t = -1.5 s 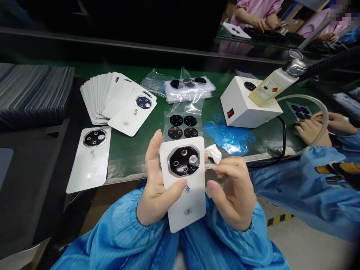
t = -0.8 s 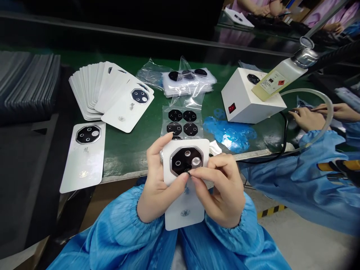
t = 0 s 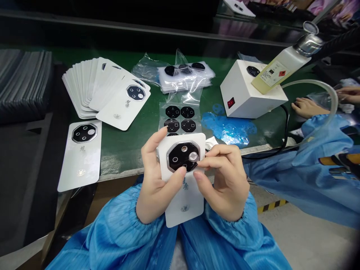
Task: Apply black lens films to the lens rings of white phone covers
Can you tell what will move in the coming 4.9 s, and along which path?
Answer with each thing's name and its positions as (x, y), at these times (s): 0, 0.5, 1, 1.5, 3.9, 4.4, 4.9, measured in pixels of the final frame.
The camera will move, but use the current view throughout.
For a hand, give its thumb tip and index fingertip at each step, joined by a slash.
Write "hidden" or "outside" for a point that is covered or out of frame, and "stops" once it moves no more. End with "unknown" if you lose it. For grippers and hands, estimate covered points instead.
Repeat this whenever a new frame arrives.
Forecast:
white phone back cover: (183, 181) (183, 175) (183, 173) hidden (195, 173) (200, 178) (187, 171)
black lens film: (183, 157) (184, 161) (184, 162) hidden hidden hidden (185, 165)
left hand: (186, 167)/(163, 129) (187, 170)/(169, 140) (187, 170)/(172, 141) unknown
right hand: (196, 171)/(197, 167) (201, 168)/(201, 170) (200, 170)/(202, 170) (196, 179)/(189, 191) (203, 168)/(204, 170) (206, 164)/(209, 169) (218, 170)/(207, 170)

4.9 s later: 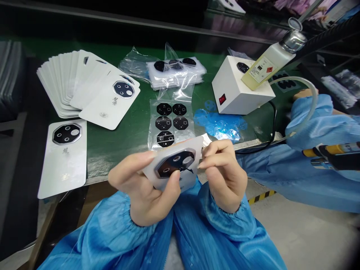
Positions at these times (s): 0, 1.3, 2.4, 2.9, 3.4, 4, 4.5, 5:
white phone back cover: (178, 170) (180, 185) (179, 172) (178, 170) (177, 168) (175, 170) (176, 173) (178, 172)
black lens film: (175, 164) (179, 161) (178, 152) (178, 149) (178, 153) stops
left hand: (177, 172)/(151, 156) (185, 169)/(167, 141) (176, 153)/(162, 132) (177, 152)/(163, 130) (173, 158)/(164, 136) (171, 163)/(163, 140) (175, 159)/(161, 136) (175, 163)/(161, 140)
right hand: (208, 166)/(198, 167) (204, 155)/(206, 149) (188, 154)/(192, 150) (199, 146)/(193, 147) (195, 152)/(194, 152) (194, 152)/(194, 154) (196, 161)/(194, 160) (189, 154)/(192, 154)

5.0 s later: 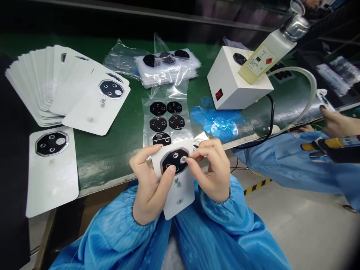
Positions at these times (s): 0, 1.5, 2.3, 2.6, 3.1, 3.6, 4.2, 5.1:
white phone back cover: (177, 179) (175, 183) (177, 190) (175, 187) (179, 191) (177, 195) (181, 202) (181, 202)
black lens film: (174, 161) (175, 170) (177, 172) (174, 169) (178, 173) (176, 174) (183, 179) (182, 181)
left hand: (173, 169)/(156, 147) (167, 183)/(175, 171) (160, 177)/(167, 169) (159, 174)/(166, 166) (164, 173)/(176, 165) (157, 167)/(168, 163) (163, 164)/(174, 162) (169, 171)/(181, 169)
right hand: (188, 158)/(190, 158) (183, 158)/(185, 164) (185, 171)/(190, 173) (195, 175)/(194, 165) (185, 165)/(186, 169) (179, 179)/(179, 185) (188, 189)/(192, 200) (188, 180)/(186, 182)

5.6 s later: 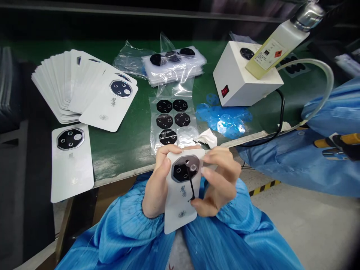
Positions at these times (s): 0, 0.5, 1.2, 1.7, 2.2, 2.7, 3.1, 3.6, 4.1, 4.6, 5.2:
left hand: (170, 156)/(179, 153) (176, 160)/(186, 156) (177, 159)/(187, 157) (180, 161)/(190, 159) (168, 150)/(177, 148) (172, 155)/(180, 152) (172, 156)/(181, 152) (174, 156)/(185, 154) (174, 154)/(182, 152) (172, 155)/(182, 153) (174, 154)/(185, 154)
right hand: (203, 196)/(199, 179) (190, 166)/(186, 166) (192, 173)/(188, 170) (190, 168)/(189, 171) (192, 210)/(191, 173) (186, 170)/(183, 172) (185, 166)/(182, 167) (189, 173)/(184, 173) (189, 174)/(181, 174) (184, 172)/(183, 169) (189, 176)/(185, 180)

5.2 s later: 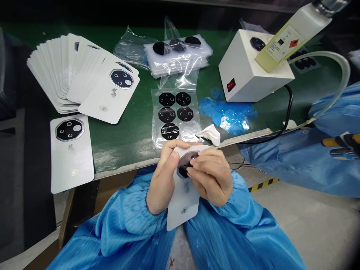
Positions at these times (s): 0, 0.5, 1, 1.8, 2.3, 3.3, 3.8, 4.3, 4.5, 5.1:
white phone back cover: (184, 187) (184, 190) (180, 179) (183, 181) (176, 171) (179, 174) (179, 169) (179, 168) (179, 170) (179, 165)
black lens film: (186, 167) (188, 171) (187, 167) (185, 162) (190, 177) (188, 159) (183, 162) (182, 161) (183, 163) (182, 168)
left hand: (177, 149)/(188, 149) (175, 144)/(183, 144) (165, 141)/(172, 139) (171, 149)/(180, 144) (162, 142)/(170, 140) (158, 156)/(169, 147) (164, 159)/(175, 148) (161, 157)/(170, 149) (163, 159)/(172, 150) (163, 161)/(173, 149)
right hand: (192, 171)/(187, 176) (198, 184)/(195, 192) unknown

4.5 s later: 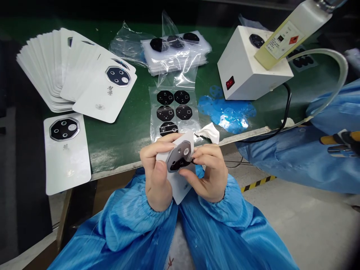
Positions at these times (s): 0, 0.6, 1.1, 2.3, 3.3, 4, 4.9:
white phone back cover: (179, 170) (178, 165) (174, 164) (171, 172) (172, 177) (169, 182) hidden
black lens film: (183, 162) (182, 167) (177, 172) (188, 193) (172, 174) (182, 192) hidden
left hand: (162, 158)/(172, 149) (162, 160)/(173, 148) (157, 159)/(168, 147) (151, 137)/(159, 135) (163, 150)/(176, 143) (156, 141)/(166, 140) unknown
right hand: (183, 169)/(192, 163) (181, 173)/(182, 182) (176, 178)/(177, 194) (169, 206)/(181, 201) (176, 166)/(173, 170) (186, 191)/(187, 193) unknown

